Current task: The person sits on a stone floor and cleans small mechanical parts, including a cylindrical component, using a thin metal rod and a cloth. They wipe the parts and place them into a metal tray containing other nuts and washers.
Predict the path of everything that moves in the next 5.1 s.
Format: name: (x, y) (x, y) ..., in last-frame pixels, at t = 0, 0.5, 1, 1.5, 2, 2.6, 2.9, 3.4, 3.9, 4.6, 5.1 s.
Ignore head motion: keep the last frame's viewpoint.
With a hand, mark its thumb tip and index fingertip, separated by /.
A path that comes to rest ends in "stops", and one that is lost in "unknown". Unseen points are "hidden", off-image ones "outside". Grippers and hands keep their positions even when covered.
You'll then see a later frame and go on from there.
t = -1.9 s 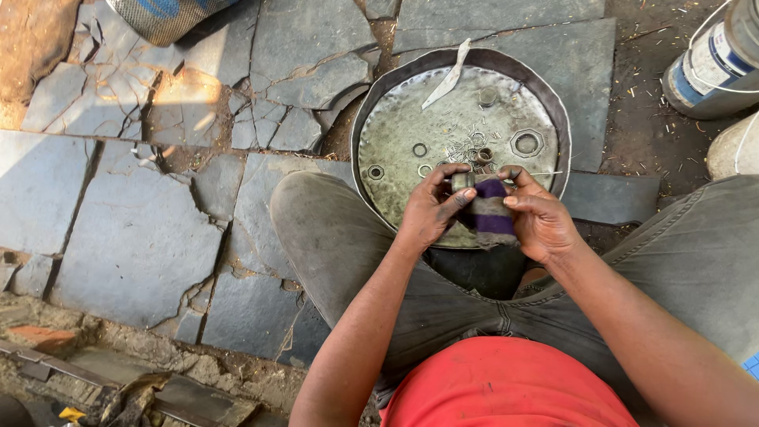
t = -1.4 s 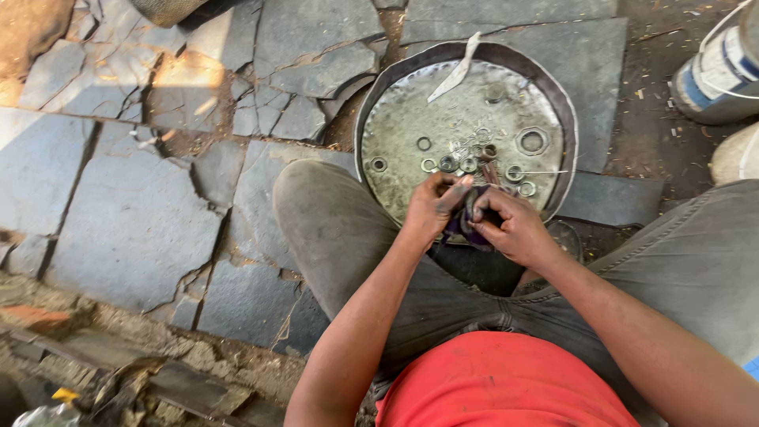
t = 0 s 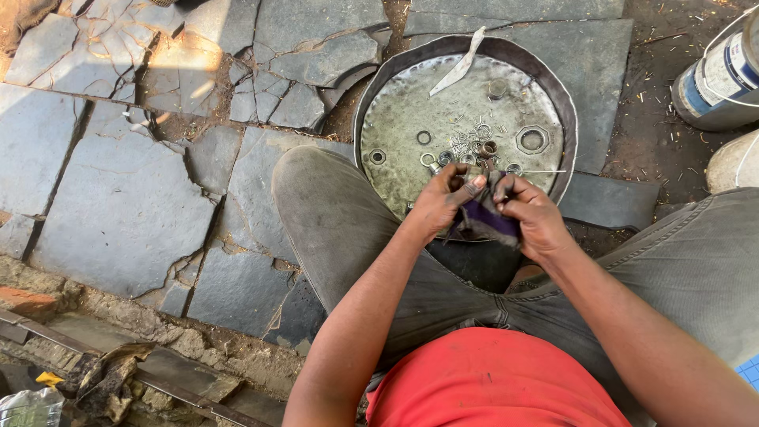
cylindrical metal component: (477, 183) (458, 174) (457, 178) (475, 189) (473, 189) (468, 192) (467, 193) (469, 194) (474, 185) (492, 189) (479, 184)
purple and grey striped cloth: (489, 217) (500, 193) (503, 197) (500, 191) (492, 205) (474, 205) (474, 216) (473, 211) (485, 205) stops
left hand: (483, 181)/(474, 174) (444, 148)/(464, 179) (444, 149)/(463, 185) (466, 162)/(475, 199) (461, 160)/(473, 193) (456, 168)/(472, 186) (458, 171)/(472, 192) (461, 170)/(465, 173) (478, 188)/(483, 169) (495, 214)/(508, 162) (489, 184)/(480, 165)
right hand: (501, 209)/(500, 199) (524, 184)/(522, 168) (528, 197)/(531, 174) (503, 198)/(504, 175) (499, 197)/(500, 177) (474, 229)/(454, 200) (477, 234)/(461, 195) (477, 234)/(472, 180) (489, 210)/(498, 170) (511, 188)/(520, 157) (495, 192)/(516, 152)

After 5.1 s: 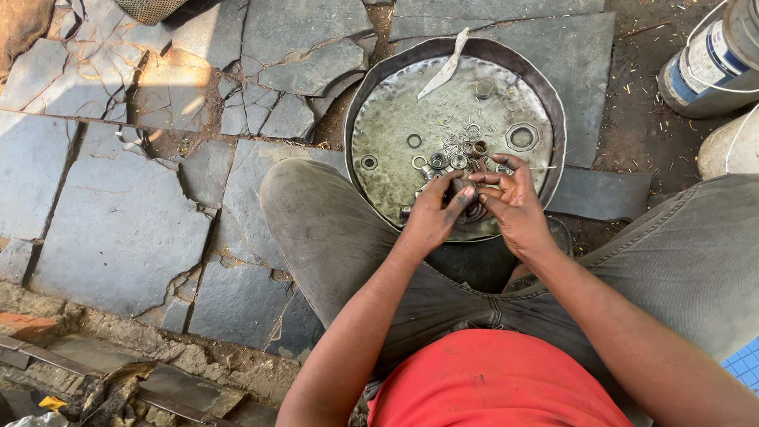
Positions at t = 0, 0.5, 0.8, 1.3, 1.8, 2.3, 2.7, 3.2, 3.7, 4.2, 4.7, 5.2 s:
cylindrical metal component: (463, 190) (471, 191) (438, 188) (445, 206) (441, 200) (454, 208) (462, 216) (454, 209) (468, 213) (468, 212) (463, 212) (469, 210)
purple and grey striped cloth: (474, 208) (478, 209) (477, 195) (471, 192) (486, 189) (484, 214) (481, 209) (467, 213) (485, 207) (479, 232) (474, 226) (482, 236)
left hand: (472, 190)/(462, 170) (462, 209)/(477, 172) (429, 166)/(447, 167) (458, 184)/(458, 183) (432, 170)/(458, 176) (443, 192)/(463, 187) (466, 194)/(473, 209) (454, 185)/(463, 199) (473, 196)/(471, 197) (469, 200)/(462, 194) (461, 195)/(451, 192) (474, 200)/(469, 185)
right hand: (479, 197)/(496, 156) (493, 188)/(502, 153) (507, 183)/(508, 151) (494, 185)/(504, 161) (515, 175)/(516, 173) (482, 211)/(477, 202) (475, 208)/(480, 194) (469, 222)/(463, 207) (474, 208)/(481, 197) (474, 209)/(478, 216) (470, 213)/(473, 213) (477, 209)/(470, 219)

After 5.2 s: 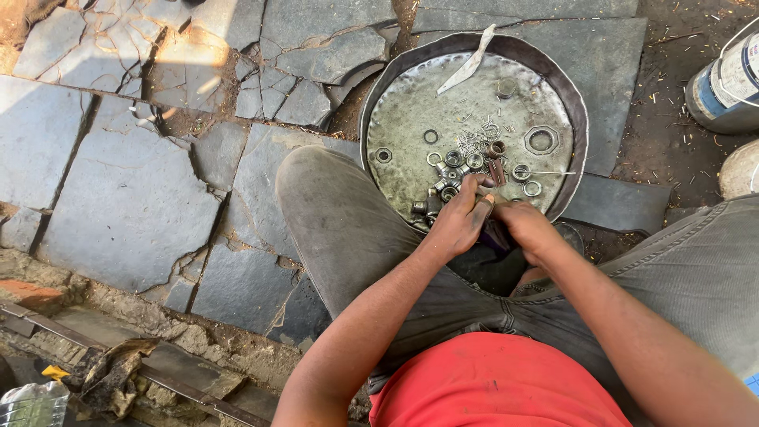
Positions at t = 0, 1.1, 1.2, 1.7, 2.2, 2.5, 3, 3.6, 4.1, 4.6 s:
purple and grey striped cloth: (495, 235) (489, 222) (490, 223) (489, 219) (486, 226) (489, 243) (480, 218) (487, 240) (483, 222) (486, 229)
left hand: (490, 198)/(486, 182) (485, 186)/(479, 199) (485, 187)/(482, 194) (479, 194)/(479, 184) (481, 190)/(477, 202) (483, 195)/(479, 180) (471, 181)/(468, 205) (486, 194)/(484, 192) (482, 185)/(477, 191) (486, 192)/(481, 190)
right hand: (492, 207)/(484, 216) (491, 210)/(496, 210) (493, 209)/(495, 211) (489, 211)/(497, 205) (484, 215)/(494, 221) (487, 213)/(483, 224) (481, 212)/(491, 205) (488, 213)/(482, 219) (482, 213)/(494, 204) (489, 210)/(491, 211)

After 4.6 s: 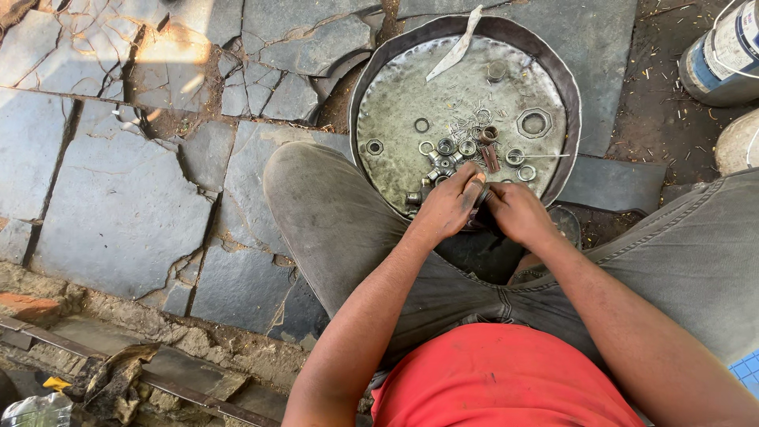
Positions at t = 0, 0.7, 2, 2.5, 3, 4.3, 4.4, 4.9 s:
cylindrical metal component: (478, 199) (472, 192) (457, 176) (471, 206) (460, 202) (447, 178) (451, 178) (456, 184)
purple and grey striped cloth: (484, 216) (481, 203) (541, 179) (513, 194) (501, 188) (498, 184) (487, 184) (470, 187)
left hand: (482, 178)/(477, 177) (464, 165)/(474, 180) (441, 149)/(475, 165) (481, 180)/(484, 182) (474, 178)/(473, 187) (438, 157)/(447, 152) (443, 161)/(450, 154) (457, 162)/(458, 172)
right hand: (486, 196)/(488, 197) (481, 189)/(493, 184) (563, 151)/(554, 129) (532, 163)/(518, 160) (523, 154)/(512, 157) (515, 165)/(505, 160) (489, 184)/(484, 169) (464, 209)/(461, 190)

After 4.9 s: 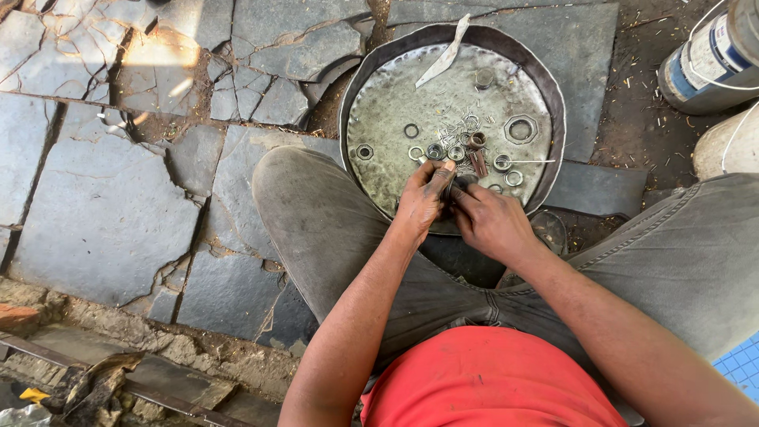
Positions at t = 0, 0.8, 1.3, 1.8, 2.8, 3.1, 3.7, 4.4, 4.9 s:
cylindrical metal component: (448, 187) (473, 178) (465, 181) (466, 174) (463, 178) (461, 174) (454, 180) (444, 181) (452, 183)
purple and grey striped cloth: (463, 190) (481, 219) (471, 212) (467, 207) (463, 204) (477, 214) (466, 210) (509, 187) (473, 196)
left hand: (449, 166)/(450, 175) (481, 190)/(483, 154) (464, 171)/(469, 169) (461, 173)/(468, 158) (460, 174)/(464, 163) (468, 171)/(461, 161) (441, 161)/(452, 182) (431, 152)/(449, 184) (437, 156)/(452, 184)
right hand: (457, 212)/(453, 193) (488, 185)/(483, 182) (469, 200)/(467, 192) (470, 204)/(460, 183) (461, 210)/(458, 188) (470, 188)/(461, 180) (480, 201)/(468, 184) (520, 158)/(516, 151) (481, 208)/(462, 189)

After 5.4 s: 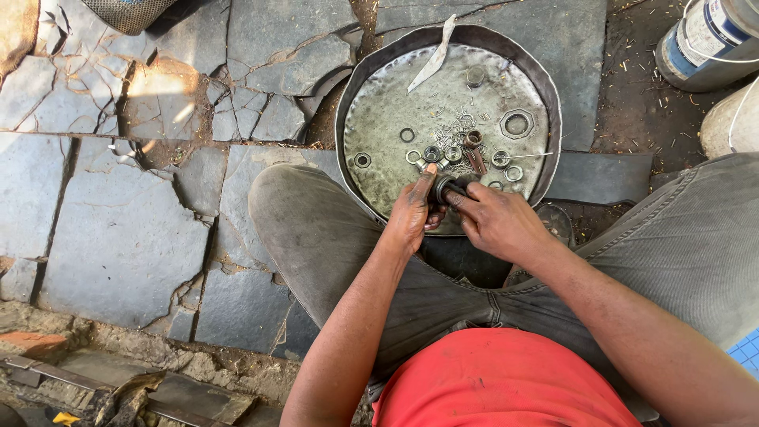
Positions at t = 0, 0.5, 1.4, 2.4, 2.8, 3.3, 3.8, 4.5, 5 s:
cylindrical metal component: (442, 190) (454, 178) (462, 178) (455, 192) (453, 180) (461, 180) (453, 187) (435, 180) (442, 182)
purple and grey striped cloth: (463, 190) (482, 215) (481, 217) (463, 217) (470, 219) (480, 218) (471, 221) (491, 195) (477, 209)
left hand: (430, 166)/(441, 192) (446, 175)/(452, 162) (466, 191)/(462, 163) (453, 176)/(452, 186) (457, 182)/(461, 166) (465, 195)/(462, 161) (452, 176)/(450, 175) (414, 157)/(450, 177) (424, 158)/(445, 185)
right hand: (466, 220)/(451, 193) (479, 190)/(469, 181) (477, 187)/(467, 185) (463, 214)/(454, 199) (474, 205)/(458, 187) (488, 191)/(467, 178) (464, 204)/(451, 189) (498, 172)/(490, 158) (480, 191)/(477, 173)

